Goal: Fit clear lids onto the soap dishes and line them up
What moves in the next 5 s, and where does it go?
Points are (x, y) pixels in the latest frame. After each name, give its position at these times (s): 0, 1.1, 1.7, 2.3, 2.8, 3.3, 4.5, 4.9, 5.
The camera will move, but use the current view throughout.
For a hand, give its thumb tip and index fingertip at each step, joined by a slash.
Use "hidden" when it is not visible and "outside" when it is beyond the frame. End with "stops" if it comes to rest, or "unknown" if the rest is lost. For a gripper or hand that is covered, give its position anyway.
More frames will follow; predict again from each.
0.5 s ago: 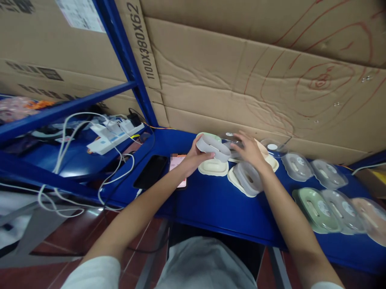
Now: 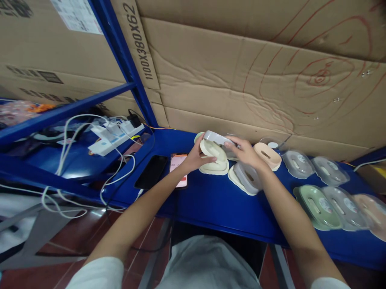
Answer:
lavender soap dish tray: (218, 139) (239, 150) stops
gray soap dish tray: (345, 208) (345, 208) (345, 208) (345, 208) (345, 208) (345, 208) (332, 200) (315, 183) (296, 175)
gray soap dish tray: (298, 164) (294, 162) (295, 160) (274, 144) (255, 148) stops
green soap dish tray: (317, 206) (317, 206) (317, 206) (317, 206) (305, 201) (269, 149) stops
clear lid with sticker: (320, 206) hidden hidden hidden (312, 200) (300, 185) (299, 191) stops
left hand: (216, 159)/(207, 131) (212, 164)/(216, 150) (213, 165)/(217, 159) (214, 168)/(219, 161) (214, 167)/(220, 161) (214, 168)/(219, 164) stops
right hand: (224, 143)/(218, 139) (287, 163)/(298, 156) (283, 165)/(287, 160) (284, 155)/(285, 148) (304, 193)/(316, 184) (301, 190)/(303, 188) (330, 207)/(350, 197) (317, 193)/(330, 180) (302, 184)/(310, 173)

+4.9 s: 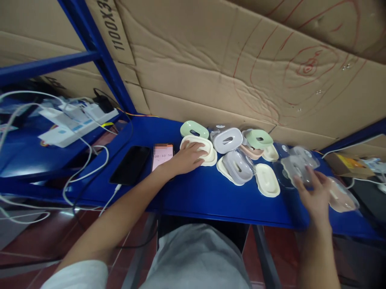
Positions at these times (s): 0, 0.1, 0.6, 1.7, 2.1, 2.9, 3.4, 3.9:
gray soap dish tray: (296, 170) (281, 163) (278, 162) stops
gray soap dish tray: (305, 157) (305, 157) (305, 157) (306, 159) (287, 146) (280, 141) (276, 138) (280, 128)
right hand: (294, 179)/(306, 167) (283, 171)/(290, 162) (287, 157)/(287, 151) (301, 152)/(316, 151) (298, 143)/(303, 139) unknown

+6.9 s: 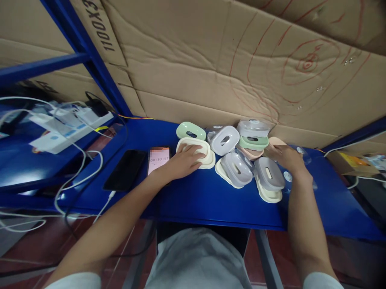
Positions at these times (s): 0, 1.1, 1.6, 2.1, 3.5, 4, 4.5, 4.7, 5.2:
gray soap dish tray: (236, 169) (236, 169) (236, 169) (244, 170) (215, 201) (214, 202) (213, 199) (213, 199) (217, 197)
pink soap dish tray: (277, 144) (261, 132) stops
cream soap dish base: (220, 170) (220, 170) (220, 170) (227, 174) hidden hidden hidden hidden hidden
clear lid with sticker: hidden hidden hidden (243, 162) (243, 162) (231, 178) (217, 197) stops
left hand: (199, 162)/(205, 157) (200, 161)/(206, 155) (193, 151)/(198, 151) (229, 193)/(235, 182) (205, 220)/(211, 208) (202, 217)/(202, 191) (202, 219)/(206, 197) (202, 218)/(204, 196) (203, 216)/(206, 193)
right hand: (268, 150)/(272, 149) (260, 144)/(257, 136) (265, 168)/(260, 171) (256, 186)/(251, 177) (235, 204)/(227, 192) (243, 197)/(238, 182) (228, 217)/(218, 210) (228, 220)/(217, 213) (230, 216)/(221, 207)

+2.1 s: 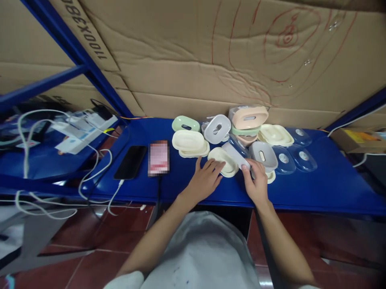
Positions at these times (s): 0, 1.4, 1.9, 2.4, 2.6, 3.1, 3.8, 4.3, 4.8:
gray soap dish tray: (236, 155) (209, 184) (207, 185) (205, 183) (205, 183) (209, 181) (230, 160) stops
cream soap dish base: (188, 140) (188, 140) (188, 140) (188, 140) (188, 140) (188, 140) (204, 180) (209, 188) (207, 187)
clear lid with sticker: (241, 147) (241, 147) (227, 165) (214, 183) (214, 183) (215, 181) (234, 160) stops
left hand: (222, 177)/(227, 167) (200, 200)/(204, 189) (197, 198)/(195, 175) (197, 199)/(197, 179) (197, 199)/(196, 178) (197, 196)/(198, 176) (198, 193)/(201, 189) (202, 201)/(203, 196) (202, 200)/(201, 196)
right hand: (246, 168)/(242, 160) (227, 185)/(220, 175) (235, 178)/(229, 165) (222, 198)/(210, 190) (222, 200)/(209, 192) (224, 196)/(213, 188) (242, 182)/(239, 167) (258, 165)/(261, 159) (265, 152)/(270, 152)

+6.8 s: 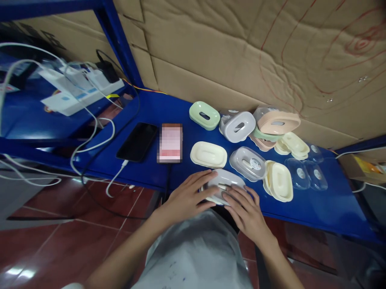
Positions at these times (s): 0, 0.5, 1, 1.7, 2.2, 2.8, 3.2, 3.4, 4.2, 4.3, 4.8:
gray soap dish tray: (248, 164) (248, 164) (248, 164) (248, 164) (248, 164) (248, 164) (248, 156) (267, 151) stops
gray soap dish tray: (224, 185) (222, 187) (223, 189) (225, 188) (223, 188) (225, 187) (225, 186) (226, 186) (348, 195) (346, 202) (356, 201)
cream soap dish base: (209, 154) (209, 154) (209, 154) (209, 154) (209, 154) (209, 154) (209, 154) (209, 154) (209, 154) (211, 156) (222, 177)
clear lid with sticker: (250, 163) (250, 163) (252, 159) (247, 176) (226, 188) (226, 188) (226, 186) (227, 186) (350, 196) (350, 202) (359, 200)
left hand: (214, 203)/(219, 191) (215, 204)/(215, 192) (213, 201)/(216, 194) (213, 201)/(219, 182) (213, 201)/(219, 183) (212, 200)/(218, 183) (210, 197)/(216, 183) (209, 196)/(216, 182) (210, 187)/(216, 173) (210, 184)/(217, 170) (215, 189)/(220, 186)
right hand: (230, 207)/(222, 196) (230, 208)/(220, 195) (252, 174)/(257, 155) (248, 190)/(255, 172) (230, 205)/(231, 187) (245, 195)/(245, 175) (253, 164)/(250, 158) (276, 164)/(271, 151) (321, 201)/(369, 203) (328, 202)/(368, 205) (301, 187)/(304, 173)

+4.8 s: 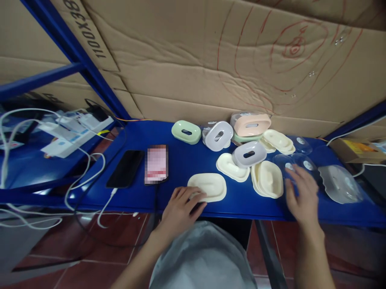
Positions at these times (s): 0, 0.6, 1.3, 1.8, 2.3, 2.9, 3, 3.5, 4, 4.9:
gray soap dish tray: (249, 153) (249, 153) (249, 153) (217, 180) (209, 187) (208, 189) (209, 189) (206, 192) (206, 193) (304, 187)
clear lid with sticker: (285, 165) (285, 165) (285, 165) (285, 165) (285, 165) (288, 165) (289, 167) (222, 188) (207, 192) (306, 187)
left hand: (202, 201)/(206, 196) (199, 201)/(204, 195) (200, 203)/(204, 199) (201, 206)/(200, 187) (201, 204)/(205, 194) (199, 204)/(203, 196) (199, 205)/(203, 196) (196, 205)/(195, 181) (197, 208)/(201, 185) (197, 203)/(203, 190)
right hand: (287, 182)/(286, 168) (304, 167)/(310, 158) (266, 171)/(262, 160) (223, 196)/(212, 189) (214, 207)/(200, 199) (285, 168)/(287, 164) (280, 169)/(288, 162) (231, 207)/(224, 189) (215, 210)/(205, 193) (296, 192)/(316, 184)

